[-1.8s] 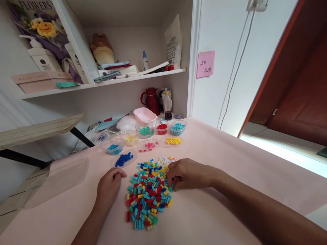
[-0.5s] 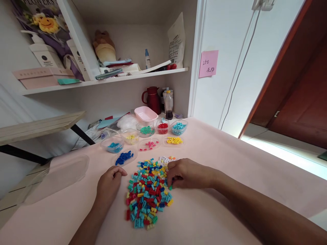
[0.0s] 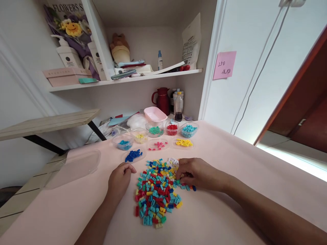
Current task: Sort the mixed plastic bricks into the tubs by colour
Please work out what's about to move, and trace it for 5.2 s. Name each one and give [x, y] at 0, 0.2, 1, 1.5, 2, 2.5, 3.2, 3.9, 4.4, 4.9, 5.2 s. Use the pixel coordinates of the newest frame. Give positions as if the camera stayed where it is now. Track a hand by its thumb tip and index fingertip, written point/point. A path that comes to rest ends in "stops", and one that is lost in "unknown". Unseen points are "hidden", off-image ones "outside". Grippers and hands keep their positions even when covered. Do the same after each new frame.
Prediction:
small green brick: [179, 180] [179, 176] [178, 163] [179, 161] [156, 116] hidden hidden hidden hidden hidden hidden
right hand: [183, 181]/[179, 182] [183, 175]/[178, 178] [179, 164]/[179, 163] [179, 162]/[179, 161] [155, 115]/[156, 112] [171, 146]/[171, 149] [178, 163]/[172, 164] [190, 167]/[184, 166] [197, 176]/[193, 176] [190, 176]/[183, 171] [189, 176]/[182, 172]

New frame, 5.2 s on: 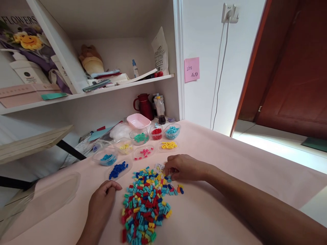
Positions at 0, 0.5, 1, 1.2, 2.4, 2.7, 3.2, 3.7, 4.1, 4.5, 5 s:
right hand: [175, 180]/[168, 178] [176, 180]/[166, 178] [176, 179]/[170, 179] [171, 176]/[167, 177] [169, 173]/[165, 173] [174, 182]/[167, 185] [172, 169]/[167, 173] [173, 180]/[169, 177] [172, 177]/[169, 180] [175, 179]/[172, 180] [173, 176]/[173, 178]

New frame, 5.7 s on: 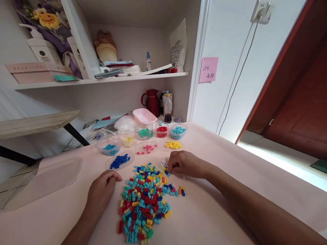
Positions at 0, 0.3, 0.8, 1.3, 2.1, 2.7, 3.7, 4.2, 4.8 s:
small light blue brick: hidden [173, 178] [172, 179] [172, 179] [176, 130] hidden hidden hidden hidden
right hand: [173, 172]/[170, 174] [179, 177]/[173, 178] [178, 181]/[177, 179] [176, 184]/[173, 179] [177, 133]/[175, 132] [174, 156]/[170, 158] [178, 176]/[173, 180] [182, 201]/[176, 190] [177, 176]/[168, 179]

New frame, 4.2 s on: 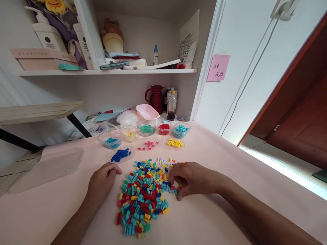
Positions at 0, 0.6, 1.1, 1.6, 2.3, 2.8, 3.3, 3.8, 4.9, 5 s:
small light blue brick: hidden [170, 175] [169, 169] [175, 145] [180, 129] hidden hidden hidden hidden hidden
right hand: [180, 199]/[175, 188] [177, 174]/[167, 177] [170, 170]/[168, 171] [177, 145]/[175, 146] [188, 131]/[180, 129] [185, 130]/[178, 127] [172, 179]/[168, 180] [181, 186]/[176, 190] [176, 186]/[169, 190] [175, 186]/[167, 189]

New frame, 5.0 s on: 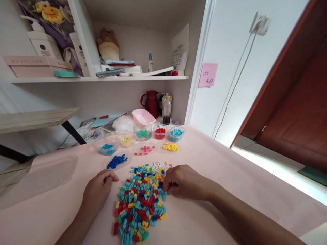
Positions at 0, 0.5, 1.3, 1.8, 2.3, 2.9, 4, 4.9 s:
small light blue brick: [165, 193] [175, 135] hidden hidden hidden hidden hidden hidden
pile of mixed coloured bricks: [139, 201] [139, 201] [139, 201] [135, 207] [137, 206] [132, 207] [141, 197] [141, 197]
right hand: [172, 191]/[165, 194] [177, 137]/[175, 138] [158, 180]/[155, 184] [157, 209]/[145, 226] [160, 200]/[148, 197] [155, 233]/[141, 217] [169, 196]/[163, 200] [171, 189]/[163, 197]

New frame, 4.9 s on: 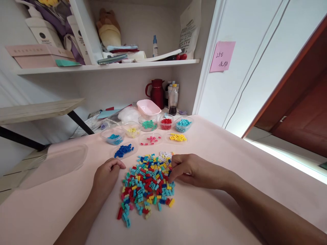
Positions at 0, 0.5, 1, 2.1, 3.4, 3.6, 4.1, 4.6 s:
right hand: [177, 178]/[169, 186] [182, 164]/[172, 165] [191, 157]/[184, 155] [177, 152]/[169, 152] [180, 163]/[166, 165] [178, 168]/[162, 170] [177, 165]/[166, 170] [169, 164]/[165, 165]

